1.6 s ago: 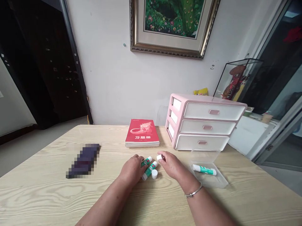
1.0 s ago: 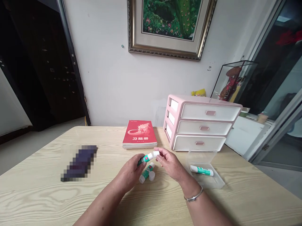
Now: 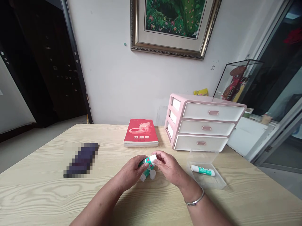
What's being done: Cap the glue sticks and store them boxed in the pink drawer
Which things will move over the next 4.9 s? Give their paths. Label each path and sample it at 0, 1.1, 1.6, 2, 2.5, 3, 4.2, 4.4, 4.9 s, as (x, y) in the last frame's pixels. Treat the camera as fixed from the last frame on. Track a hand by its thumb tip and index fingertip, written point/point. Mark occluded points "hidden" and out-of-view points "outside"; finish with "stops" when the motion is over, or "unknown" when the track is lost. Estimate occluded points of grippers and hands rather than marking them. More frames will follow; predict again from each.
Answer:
green and white glue stick: (147, 161) (148, 163) (139, 163) (132, 163) (151, 167) (204, 172) (206, 175) stops
green and white glue stick: (146, 173) (146, 173) (146, 173) (146, 173) (146, 173) (146, 173) (147, 168) (143, 166) (145, 159)
white glue stick cap: (153, 158) (153, 160) (142, 157) (133, 155) (151, 164) (195, 170) (197, 174) stops
white glue stick cap: (152, 174) (152, 174) (152, 174) (152, 174) (152, 174) (152, 174) (153, 173) (151, 171) (161, 153)
left hand: (150, 162)/(151, 165) (150, 166)/(151, 164) (140, 151)/(138, 164) (134, 150)/(134, 164) (146, 159)/(154, 165) (143, 154)/(147, 159) (145, 172)/(146, 171) (142, 169)/(142, 169) (145, 162)/(145, 161)
right hand: (154, 159)/(151, 155) (154, 156)/(154, 161) (161, 151)/(158, 157) (159, 153)/(156, 158) (150, 170)/(148, 156) (205, 176)/(201, 173) (153, 177)/(153, 170) (150, 174)/(150, 171) (161, 154)/(160, 150)

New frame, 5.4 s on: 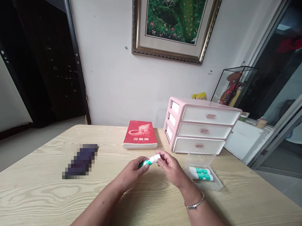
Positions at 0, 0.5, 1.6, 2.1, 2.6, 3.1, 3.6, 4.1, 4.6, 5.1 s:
green and white glue stick: (148, 162) (148, 165) (149, 165) (147, 163) (147, 165) (134, 166) (135, 166) (148, 167) (193, 168) (204, 178)
white glue stick cap: (157, 157) (154, 162) (154, 163) (154, 161) (150, 162) (136, 158) (135, 159) (147, 157) (183, 161) (194, 175)
left hand: (150, 164)/(150, 166) (149, 167)/(151, 169) (149, 168)/(152, 165) (149, 166)/(150, 168) (151, 165)/(151, 171) (137, 152)/(137, 168) (138, 153)/(137, 167) (146, 158)/(153, 161) (146, 159)/(149, 157) (145, 159)/(146, 158)
right hand: (159, 159)/(155, 154) (155, 162)/(153, 158) (155, 157)/(153, 164) (155, 160)/(152, 158) (156, 157)/(151, 157) (159, 155)/(154, 158) (156, 159)/(151, 159) (147, 169)/(146, 159) (189, 169)/(186, 159) (208, 181)/(202, 175)

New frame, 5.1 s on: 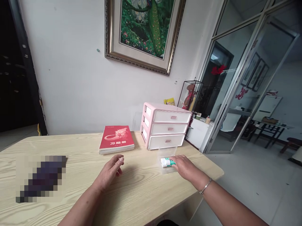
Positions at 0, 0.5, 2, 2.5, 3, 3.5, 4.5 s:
green and white glue stick: (169, 161) (169, 161) (130, 181) (133, 182) (133, 185) stops
green and white glue stick: (170, 163) (170, 165) (129, 189) (133, 189) (132, 190) (133, 192) (132, 190)
green and white glue stick: (167, 158) (167, 158) (131, 174) (132, 176) stops
white glue stick cap: (164, 163) (165, 165) (122, 191) (123, 194) hidden hidden hidden
clear plastic box with lid: (168, 163) (168, 163) (132, 181) (134, 184) (136, 188) (136, 192) (135, 188)
left hand: (123, 158)/(124, 157) (124, 159)/(125, 159) (124, 162)/(124, 160) (127, 182)/(126, 169) (125, 200)/(128, 178) (126, 202)/(128, 178) (125, 195)/(127, 179)
right hand: (173, 165)/(169, 162) (173, 167)/(169, 164) (134, 188)/(130, 188) (144, 177)/(140, 161) (144, 191)/(138, 179) (142, 194)/(138, 179) (141, 189)/(137, 179)

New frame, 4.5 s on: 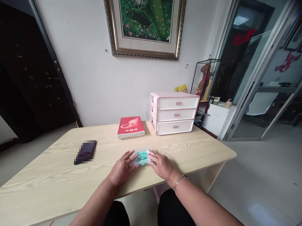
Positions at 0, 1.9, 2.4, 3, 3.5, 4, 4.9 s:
clear plastic box with lid: (142, 158) hidden hidden (151, 135) (174, 124) (177, 127) (178, 130)
white drawer with pink handle: (176, 127) hidden (179, 134) (182, 138) stops

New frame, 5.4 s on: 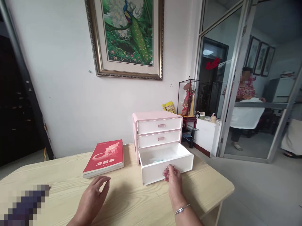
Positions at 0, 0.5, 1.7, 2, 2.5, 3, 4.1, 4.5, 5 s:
white drawer with pink handle: (168, 169) (163, 160) (158, 153) stops
left hand: (110, 183)/(111, 180) (103, 189)/(107, 189) (93, 182)/(97, 174) (65, 167)/(73, 145) (49, 166)/(53, 136) (52, 166)/(54, 136) (54, 166)/(55, 136) (55, 165)/(57, 137) (69, 162)/(72, 137)
right hand: (169, 164)/(168, 168) (163, 154)/(163, 159) (126, 170)/(128, 163) (97, 159)/(102, 140) (98, 151)/(105, 129) (99, 149)/(107, 129) (101, 148)/(107, 129) (101, 148)/(106, 130) (102, 148)/(106, 133)

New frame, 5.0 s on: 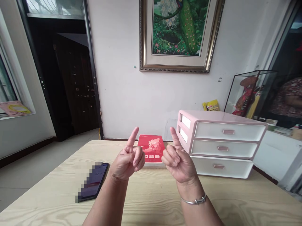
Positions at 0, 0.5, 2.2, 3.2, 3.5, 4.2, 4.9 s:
clear plastic box with lid: hidden hidden (219, 178) (211, 171) (213, 174) (217, 182) outside
white drawer with pink handle: (219, 166) (219, 166) (245, 200) stops
left hand: (141, 155)/(138, 129) (150, 179)/(152, 172) (153, 192)/(157, 194) (153, 190)/(157, 192) (153, 191)/(157, 192) (153, 187)/(156, 188) (154, 186)/(155, 191)
right hand: (173, 149)/(169, 130) (179, 162)/(180, 162) (240, 190)/(243, 195) (210, 170)/(210, 162) unknown

